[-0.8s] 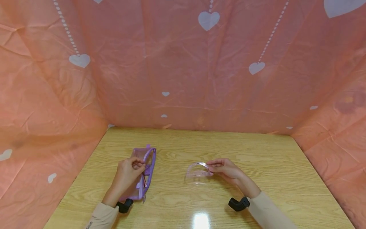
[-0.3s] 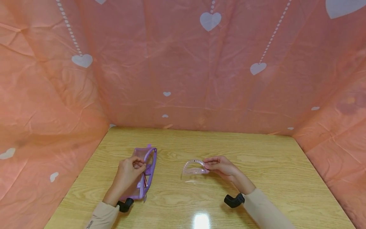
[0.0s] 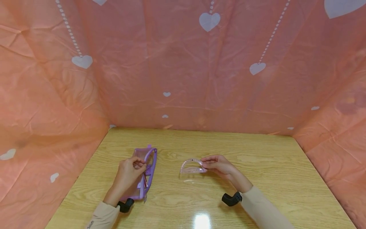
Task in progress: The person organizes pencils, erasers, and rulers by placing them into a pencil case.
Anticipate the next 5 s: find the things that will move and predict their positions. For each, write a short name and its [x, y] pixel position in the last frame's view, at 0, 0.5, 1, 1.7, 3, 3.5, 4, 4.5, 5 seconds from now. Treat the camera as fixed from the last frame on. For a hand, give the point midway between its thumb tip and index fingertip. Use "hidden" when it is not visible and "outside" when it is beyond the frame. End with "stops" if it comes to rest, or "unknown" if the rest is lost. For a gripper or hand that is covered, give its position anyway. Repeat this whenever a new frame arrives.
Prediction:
clear pink plastic protractor: [193, 167] [189, 166] [182, 164] [172, 163] [160, 160] [157, 159] [153, 159] [150, 159] [148, 161]
right hand: [200, 164] [196, 162] [189, 161] [178, 159] [168, 155] [163, 156] [160, 156] [156, 156] [152, 158]

